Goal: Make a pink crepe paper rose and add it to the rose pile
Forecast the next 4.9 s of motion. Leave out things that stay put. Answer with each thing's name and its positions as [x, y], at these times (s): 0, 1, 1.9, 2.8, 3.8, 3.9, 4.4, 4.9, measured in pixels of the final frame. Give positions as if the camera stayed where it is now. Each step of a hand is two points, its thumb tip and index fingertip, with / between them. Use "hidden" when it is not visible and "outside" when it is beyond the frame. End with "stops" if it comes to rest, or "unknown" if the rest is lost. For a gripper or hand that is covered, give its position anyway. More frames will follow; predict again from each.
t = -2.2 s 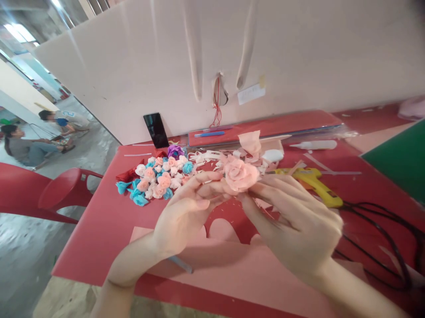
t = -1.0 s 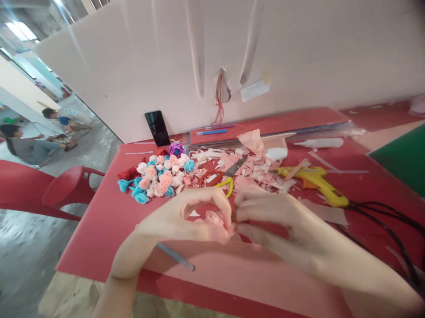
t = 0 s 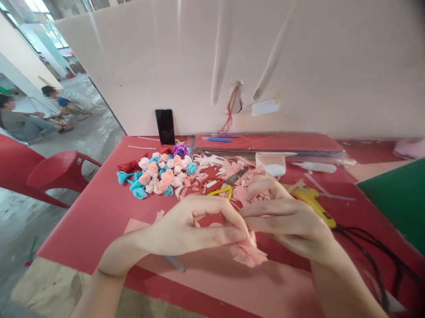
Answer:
pink crepe paper rose: [248, 251] [247, 203] [239, 221] [235, 198] [257, 198] [257, 199] [250, 226] [238, 256]
left hand: [245, 233]/[246, 248] [239, 199]/[246, 192] [238, 222]/[248, 229] [234, 190]/[231, 203] [239, 194]/[241, 199] [239, 193]/[241, 200] [237, 212]/[236, 219] [227, 249]/[228, 243]
right hand: [265, 226]/[240, 233] [245, 201]/[238, 212] [245, 222]/[236, 227] [236, 208]/[235, 220] [237, 195]/[251, 218] [240, 196]/[251, 219] [239, 215]/[229, 220] [232, 238]/[219, 245]

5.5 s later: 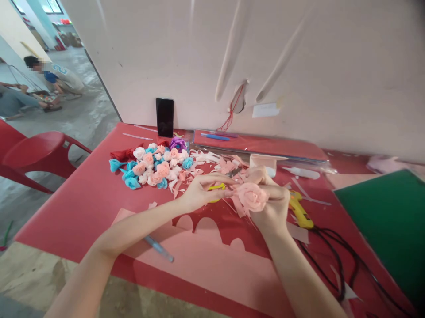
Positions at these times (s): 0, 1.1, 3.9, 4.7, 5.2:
pink crepe paper rose: [252, 197] [275, 218] [299, 217] [288, 197] [276, 198]
left hand: [234, 196]/[237, 187] [238, 225]/[246, 226] [267, 234]/[279, 257] [253, 202]/[263, 240] [250, 218]/[254, 241]
right hand: [235, 188]/[243, 207] [279, 221]/[257, 220] unknown

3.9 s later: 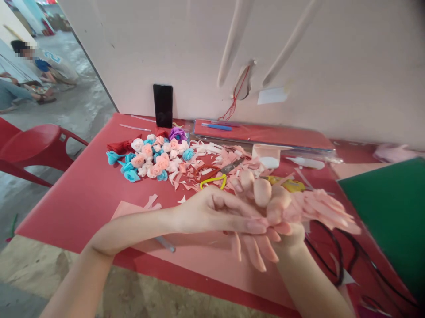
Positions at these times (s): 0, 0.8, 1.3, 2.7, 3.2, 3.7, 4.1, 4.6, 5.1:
pink crepe paper rose: [312, 210] [300, 188] [285, 189] [283, 197] [272, 180] [267, 176] [263, 179] [293, 166] [248, 174]
left hand: [276, 229]/[287, 252] [259, 194]/[269, 233] [255, 211]/[259, 234] [274, 228]/[269, 252] [245, 200]/[256, 217] [242, 191]/[236, 216] [235, 187]/[237, 187] [239, 179]/[247, 187] [242, 186]/[241, 191]

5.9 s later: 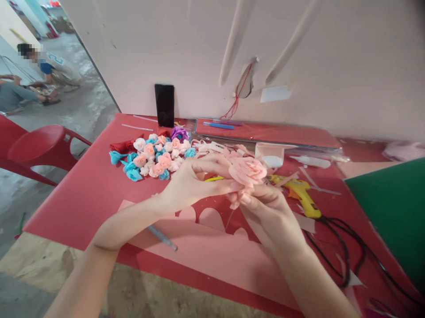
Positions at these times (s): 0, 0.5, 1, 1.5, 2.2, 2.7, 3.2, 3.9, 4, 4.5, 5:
pink crepe paper rose: [247, 172] [248, 175] [250, 176] [250, 177] [255, 191] [255, 180] [226, 184] [223, 183] [223, 182] [223, 182] [229, 177]
left hand: [246, 186]/[250, 186] [251, 189]/[248, 192] [250, 191]/[247, 200] [255, 191]/[248, 196] [253, 213]/[241, 210] [217, 172]/[210, 184] [156, 198]/[160, 196] [154, 198]/[154, 204] [153, 198]/[153, 204] [150, 194]/[146, 199] [151, 191]/[147, 195]
right hand: [237, 196]/[237, 200] [239, 200]/[236, 204] [242, 203]/[240, 204] [237, 208]/[239, 201] [240, 215]/[239, 224] [248, 207]/[242, 208] [225, 207]/[228, 200] [222, 204]/[224, 201] [222, 204]/[225, 200] [221, 209]/[229, 200] [225, 201]/[232, 198]

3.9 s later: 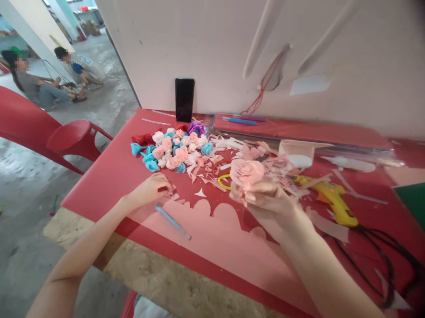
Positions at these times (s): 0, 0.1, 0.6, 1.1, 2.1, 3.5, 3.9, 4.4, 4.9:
pink crepe paper rose: [247, 173] [247, 173] [248, 172] [254, 168] [210, 187] [171, 175] [176, 176] [180, 171] [175, 173]
left hand: [170, 189]/[169, 195] [169, 189]/[169, 194] [167, 184]/[163, 189] [169, 180]/[165, 184] [167, 185]/[168, 188] [161, 200]/[163, 203] [163, 202]/[164, 204] [163, 206]/[162, 209] [163, 204]/[168, 207]
right hand: [246, 194]/[247, 191] [245, 193]/[248, 191] [244, 198]/[253, 190] [248, 191]/[256, 189] [211, 203]/[212, 204] [176, 187]/[177, 184] [180, 190]/[182, 185] [183, 185]/[184, 181] [180, 186]/[181, 182]

